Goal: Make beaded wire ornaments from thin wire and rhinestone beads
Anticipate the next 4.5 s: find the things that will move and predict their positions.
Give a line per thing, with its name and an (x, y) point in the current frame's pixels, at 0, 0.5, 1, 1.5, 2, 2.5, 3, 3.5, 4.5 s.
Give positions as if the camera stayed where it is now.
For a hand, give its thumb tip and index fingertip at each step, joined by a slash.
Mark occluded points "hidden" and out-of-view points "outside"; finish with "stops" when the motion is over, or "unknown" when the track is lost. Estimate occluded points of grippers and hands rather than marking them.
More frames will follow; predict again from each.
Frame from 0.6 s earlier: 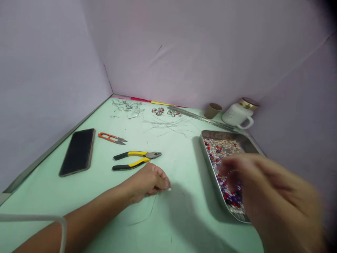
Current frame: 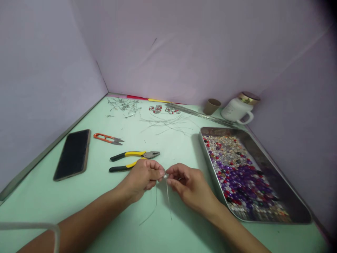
thin wire strands with bead: (165, 176) (167, 175) (166, 177) (168, 176) (169, 174) (167, 173) (162, 177) (162, 182) (161, 201)
left hand: (165, 173)/(163, 175) (168, 171)/(166, 175) (167, 171)/(165, 177) (169, 171)/(167, 177) (168, 175)/(166, 177) (167, 172)/(165, 172) (163, 168)/(162, 169) (164, 171)/(164, 173) (140, 207)/(160, 215)
right hand: (169, 180)/(166, 177) (171, 177)/(168, 176) (172, 179)/(166, 177) (173, 179)/(169, 178) (173, 178)/(169, 178) (168, 175)/(167, 177) (164, 191)/(159, 196) (160, 202)/(157, 208) (155, 213)/(159, 213)

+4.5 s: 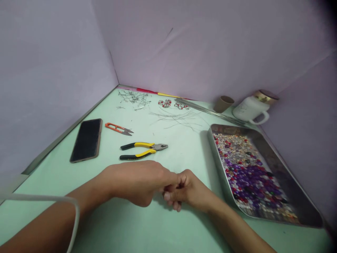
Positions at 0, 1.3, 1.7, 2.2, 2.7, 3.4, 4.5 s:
thin wire strands with bead: (170, 188) (171, 162) (172, 162) (166, 170) stops
left hand: (150, 191)/(169, 200) (163, 143)/(160, 152) (167, 146)/(165, 152) (167, 149)/(162, 155) (160, 145)/(161, 152) stops
right hand: (164, 198)/(166, 199) (173, 165)/(173, 169) (170, 166)/(172, 168) (167, 174)/(168, 177) (169, 172)/(166, 171) (169, 174)/(166, 170) (166, 172)/(166, 172)

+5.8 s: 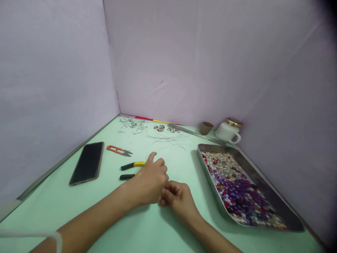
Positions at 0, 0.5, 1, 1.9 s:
left hand: (163, 186)/(160, 186) (144, 152)/(151, 154) (164, 173)/(160, 178) (158, 164)/(158, 167)
right hand: (161, 190)/(162, 196) (160, 188)/(162, 192) (166, 182)/(167, 184) (169, 184)/(168, 186)

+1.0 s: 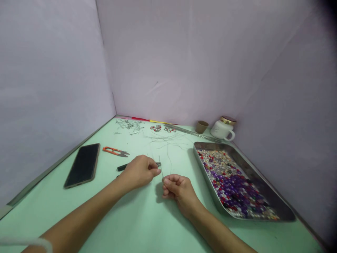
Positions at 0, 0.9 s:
left hand: (160, 171)/(157, 176) (154, 163)/(155, 166)

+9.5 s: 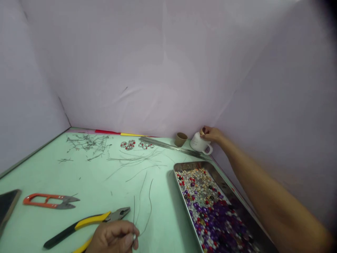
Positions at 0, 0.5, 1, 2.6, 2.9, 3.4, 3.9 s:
thin wire strands with bead: hidden hidden (134, 235) (127, 237) (128, 245) (129, 251) (131, 251)
right hand: (200, 133)/(201, 132) (194, 139)/(192, 132) (189, 158)/(187, 160) unknown

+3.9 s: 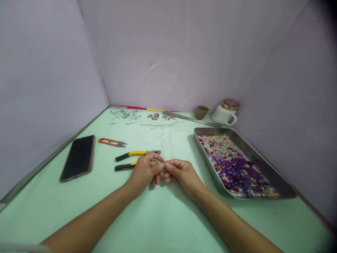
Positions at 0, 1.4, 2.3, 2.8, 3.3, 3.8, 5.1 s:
left hand: (165, 163)/(162, 163) (163, 162)/(158, 168) (162, 158)/(156, 163) (163, 159)/(157, 164) (164, 160)/(158, 165) (163, 155)/(157, 163) (160, 159)/(165, 159)
right hand: (164, 165)/(162, 168) (161, 170)/(159, 171) (165, 166)/(160, 168) (161, 169)/(160, 172) (162, 167)/(161, 172) (161, 167)/(162, 172) (159, 169)/(161, 176)

